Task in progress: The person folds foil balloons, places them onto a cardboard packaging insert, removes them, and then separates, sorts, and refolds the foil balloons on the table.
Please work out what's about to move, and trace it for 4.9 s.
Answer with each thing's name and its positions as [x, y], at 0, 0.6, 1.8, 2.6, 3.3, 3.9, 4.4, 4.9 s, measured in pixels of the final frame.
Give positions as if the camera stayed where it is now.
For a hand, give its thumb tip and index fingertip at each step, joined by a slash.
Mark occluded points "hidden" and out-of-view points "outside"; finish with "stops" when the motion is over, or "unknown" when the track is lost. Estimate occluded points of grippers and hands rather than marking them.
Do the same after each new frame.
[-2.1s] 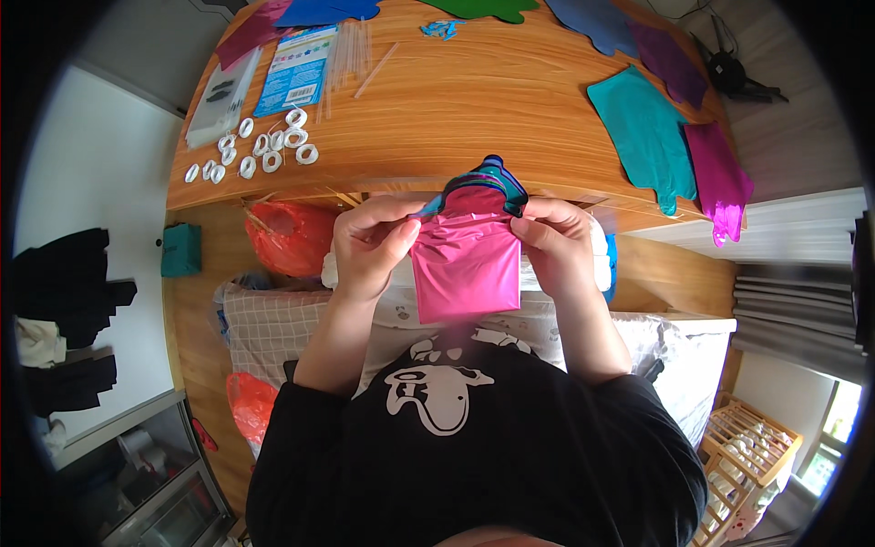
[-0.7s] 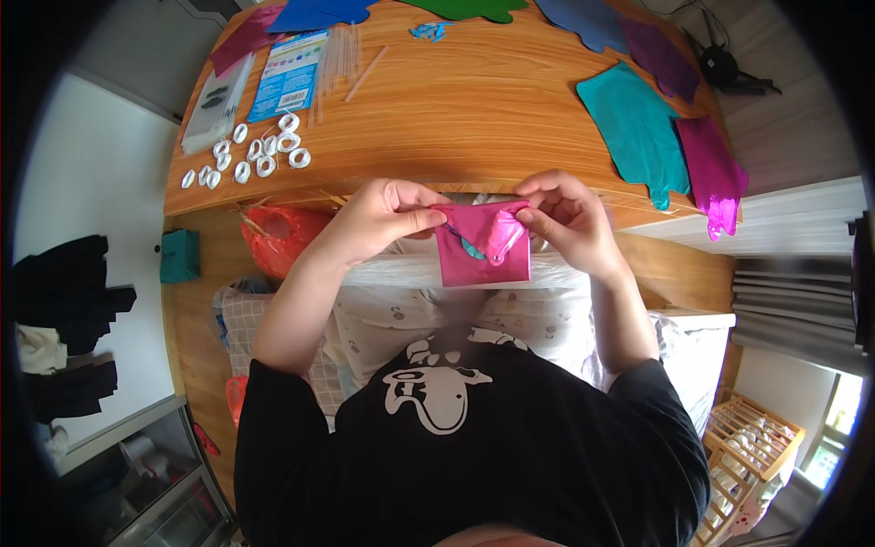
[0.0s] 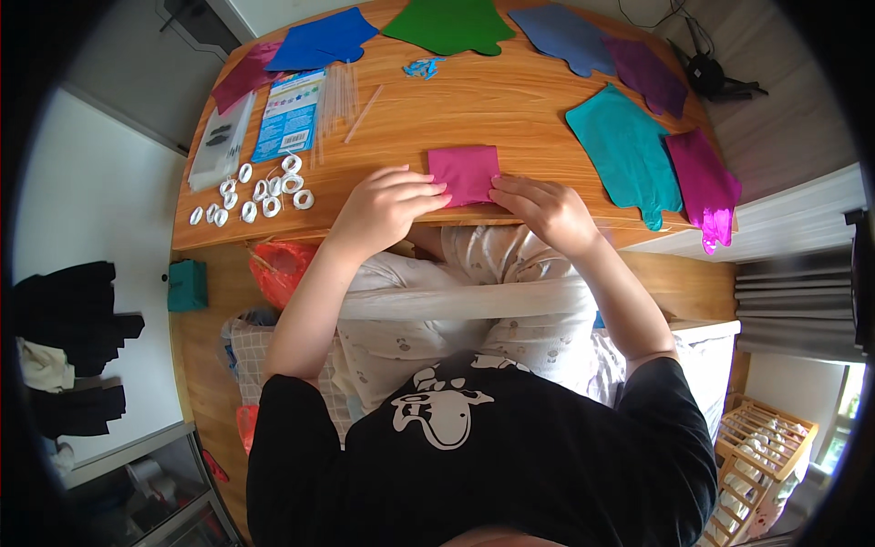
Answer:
folded pink foil balloon bundle: [463, 175] [475, 178] [473, 180] [454, 184] [399, 200] [435, 71] [417, 77] [404, 85]
cardboard insert with blue barcode flap: [290, 115] [290, 115] [290, 115] [290, 115] [290, 115] [295, 113] [285, 118] [268, 81]
left hand: [426, 207]/[439, 195] [482, 206]/[493, 154] [480, 227]/[488, 148] [434, 206]/[443, 206] [372, 227]/[378, 223] [285, 152]/[288, 136] [250, 133]/[246, 126] [230, 118]/[228, 122]
right hand: [517, 210]/[499, 192] [512, 234]/[496, 202] [482, 230]/[486, 188] [476, 232]/[454, 206] [387, 202]/[366, 182] [434, 61]/[425, 53] [418, 66]/[411, 54] [402, 77]/[398, 64]

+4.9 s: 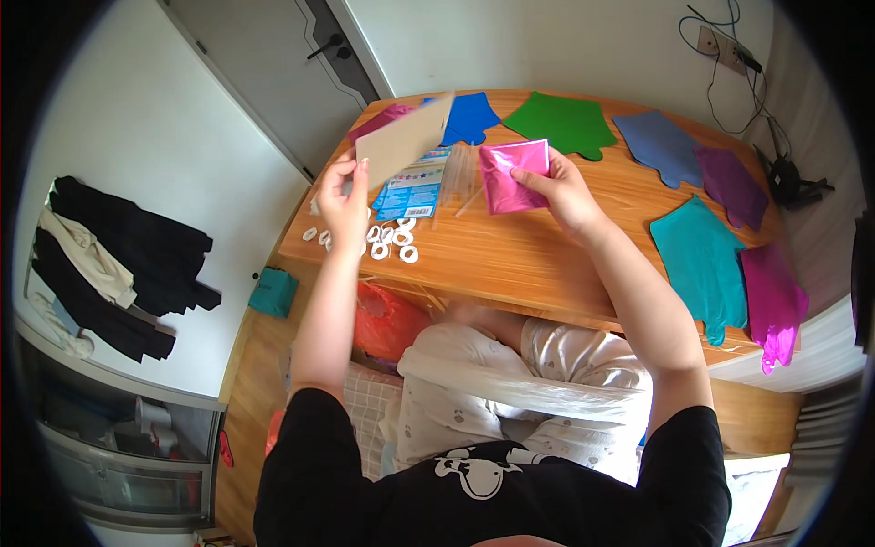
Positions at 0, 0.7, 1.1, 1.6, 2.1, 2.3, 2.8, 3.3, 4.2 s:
folded pink foil balloon bundle: [515, 176] [511, 178] [517, 173] [486, 158] [496, 164] [476, 165] [491, 182] [488, 195] [463, 290]
cardboard insert with blue barcode flap: [403, 142] [494, 176] [524, 158] [496, 138] [509, 147] [490, 152] [506, 175] [493, 177] [496, 280]
left hand: [365, 163]/[362, 165] [453, 176]/[473, 158] [490, 168]/[492, 156] [458, 165]/[453, 153] [449, 163]/[467, 158] [428, 153]/[445, 152] [450, 164]/[467, 168] [449, 181]/[465, 182] [453, 300]/[466, 276]
right hand: [514, 169]/[513, 156] [510, 169]/[509, 149] [511, 172]/[516, 147] [500, 185]/[519, 170] [490, 200]/[488, 194] [527, 148]/[519, 149] [562, 138]/[559, 131] [502, 193]/[503, 167] [426, 288]/[424, 264]

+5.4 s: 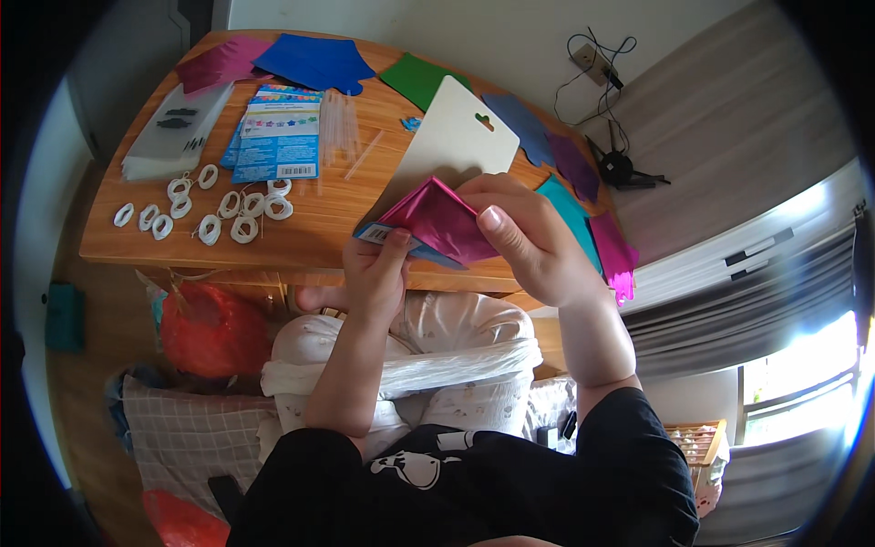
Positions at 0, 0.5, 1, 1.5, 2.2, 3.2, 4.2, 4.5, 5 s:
folded pink foil balloon bundle: [440, 223] [353, 220] [363, 251] [349, 233] [358, 239] [387, 242] [401, 238] [416, 240] [412, 247]
cardboard insert with blue barcode flap: [444, 164] [390, 168] [407, 214] [398, 196] [380, 240] [409, 245] [428, 237] [440, 239] [435, 244]
clear plastic packaging bag: [178, 129] [178, 129] [166, 139] [329, 36] [483, 239] [494, 242] stops
left hand: [394, 235]/[399, 202] [313, 212]/[296, 186] [332, 233]/[266, 190] [311, 233]/[315, 226] [352, 243]/[352, 201] [387, 257]/[385, 218] [404, 273]/[410, 225] [421, 277]/[422, 225] [418, 282]/[423, 217]
right hand: [479, 209]/[451, 204] [553, 63]/[541, 48] [184, 143]/[179, 132] [371, 74]/[365, 52] [465, 251]/[464, 231] [469, 258]/[468, 240] [457, 248]/[460, 223] [449, 251]/[449, 230] [455, 244]/[453, 233]

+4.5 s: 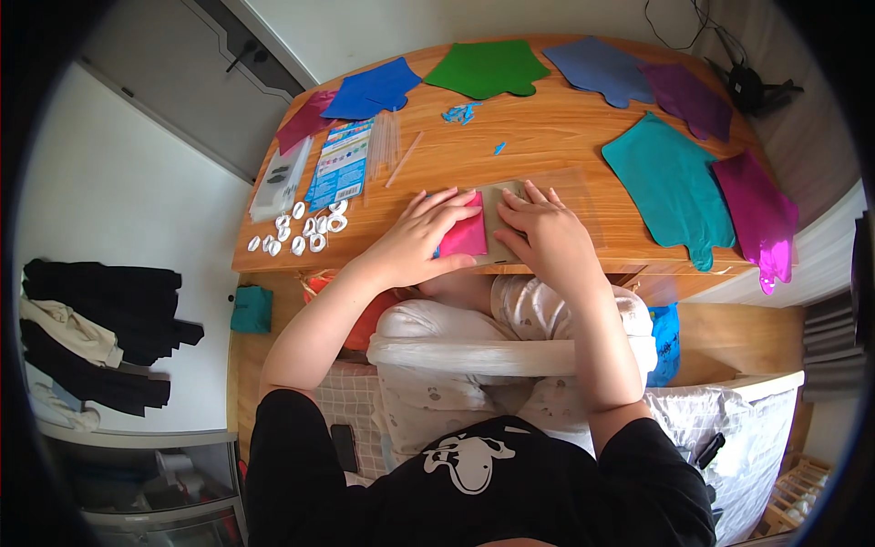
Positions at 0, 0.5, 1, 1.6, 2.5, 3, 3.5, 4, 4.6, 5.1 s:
folded pink foil balloon bundle: [462, 227] [457, 235] [485, 221] [487, 225] [514, 220] [515, 223] [516, 221] [516, 218] [532, 219] [487, 255]
cardboard insert with blue barcode flap: [491, 222] [486, 228] [512, 213] [504, 223] [526, 218] [529, 220] [534, 220] [534, 218] [549, 227] [500, 247]
clear plastic packaging bag: [551, 213] [550, 216] [560, 211] [546, 216] [539, 216] [543, 219] [546, 220] [545, 218] [556, 227] [496, 248]
left hand: [470, 263]/[471, 210] [467, 268]/[467, 203] [490, 253]/[485, 189] [463, 252]/[457, 204] [488, 258]/[484, 195] [487, 261]/[487, 191] [487, 255]/[492, 189] [486, 255]/[493, 183] [485, 263]/[460, 219] [446, 272]/[461, 272]
right hand: [501, 233]/[504, 210] [500, 225]/[500, 213] [505, 249]/[498, 228] [507, 253]/[501, 231] [516, 270]/[523, 205] [509, 258]/[517, 207] [512, 265]/[517, 220] [515, 271]/[513, 232] [522, 284]/[511, 248] [532, 237]/[536, 200]

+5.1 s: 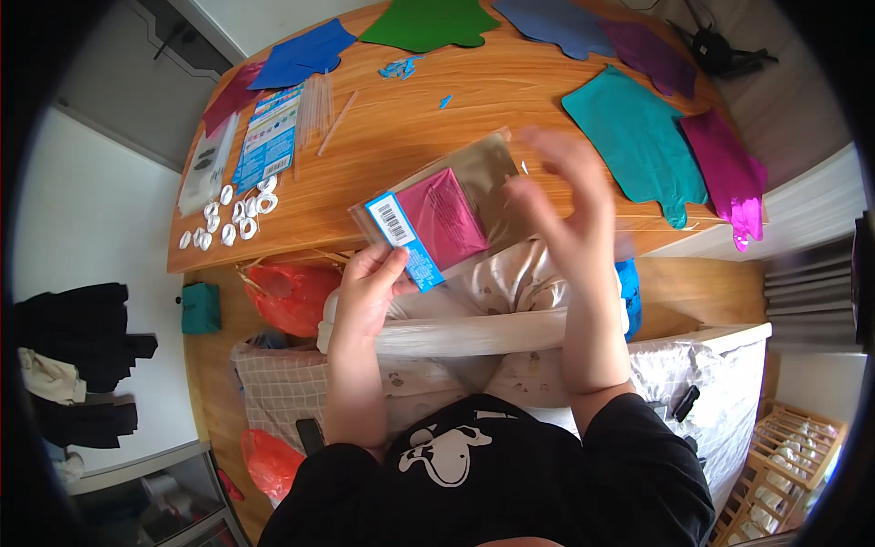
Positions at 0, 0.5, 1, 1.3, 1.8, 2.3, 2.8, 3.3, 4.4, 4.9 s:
folded pink foil balloon bundle: [439, 222] [420, 181] [377, 170] [367, 183] [371, 177] [443, 189] [417, 209] [416, 202] [442, 191] [448, 189]
cardboard insert with blue barcode flap: [453, 212] [438, 178] [398, 164] [391, 174] [393, 168] [451, 177] [411, 194] [407, 191] [431, 180] [419, 187]
clear plastic packaging bag: [450, 213] [435, 178] [398, 164] [389, 175] [388, 169] [449, 184] [413, 201] [410, 197] [436, 185] [424, 192]
translucent plastic straw: [338, 123] [338, 123] [338, 123] [338, 123] [338, 123] [338, 123] [338, 123] [342, 148] [511, 198] [496, 206]
left hand: [393, 246]/[410, 244] [345, 196]/[361, 184] [319, 191]/[329, 173] [321, 203]/[335, 186] [337, 196]/[345, 181] [394, 228]/[367, 173] [419, 266]/[412, 217] [423, 260]/[419, 231] [465, 241]/[461, 231] [470, 246]/[465, 201]
right hand: [494, 198]/[496, 155] [547, 140]/[537, 136] [491, 136]/[489, 138] [489, 140]/[476, 123] [473, 143]/[440, 117] [498, 113]/[492, 81] [391, 123]/[363, 109] [370, 128]/[354, 126] [542, 229]/[542, 224] [527, 244]/[526, 223]

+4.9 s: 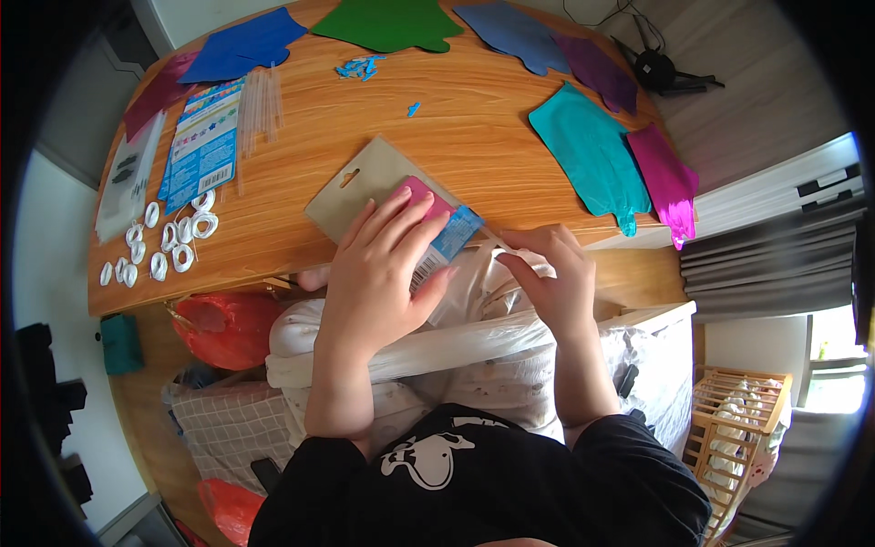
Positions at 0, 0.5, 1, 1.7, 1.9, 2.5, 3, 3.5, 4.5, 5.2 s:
folded pink foil balloon bundle: [424, 205] [433, 216] [435, 217] [426, 216] [430, 207] [418, 197] [420, 202] [423, 212] [411, 224] [409, 229]
cardboard insert with blue barcode flap: [391, 202] [400, 213] [403, 213] [406, 208] [410, 204] [397, 194] [400, 196] [404, 204] [404, 212] [401, 215]
clear plastic packaging bag: [396, 208] [406, 218] [408, 220] [410, 214] [414, 210] [401, 201] [403, 204] [408, 214] [410, 223] [405, 222]
translucent plastic straw: [476, 223] [456, 208] [457, 206] hidden hidden hidden hidden hidden [458, 192] [440, 196]
left hand: [448, 265]/[443, 218] [449, 283]/[462, 227] [448, 286]/[466, 233] [431, 266]/[441, 220] [441, 261]/[443, 216] [431, 235]/[435, 200] [432, 242]/[440, 206] [432, 257]/[441, 215] [359, 290]/[376, 312] [381, 282]/[404, 297]
right hand: [500, 259]/[503, 238] [499, 258]/[489, 240] [494, 262]/[489, 248] [487, 238]/[474, 228] [480, 222]/[467, 213] [464, 208]/[451, 198] [466, 207]/[452, 201] [473, 221]/[462, 210] [484, 236]/[482, 215] [420, 323]/[392, 311]

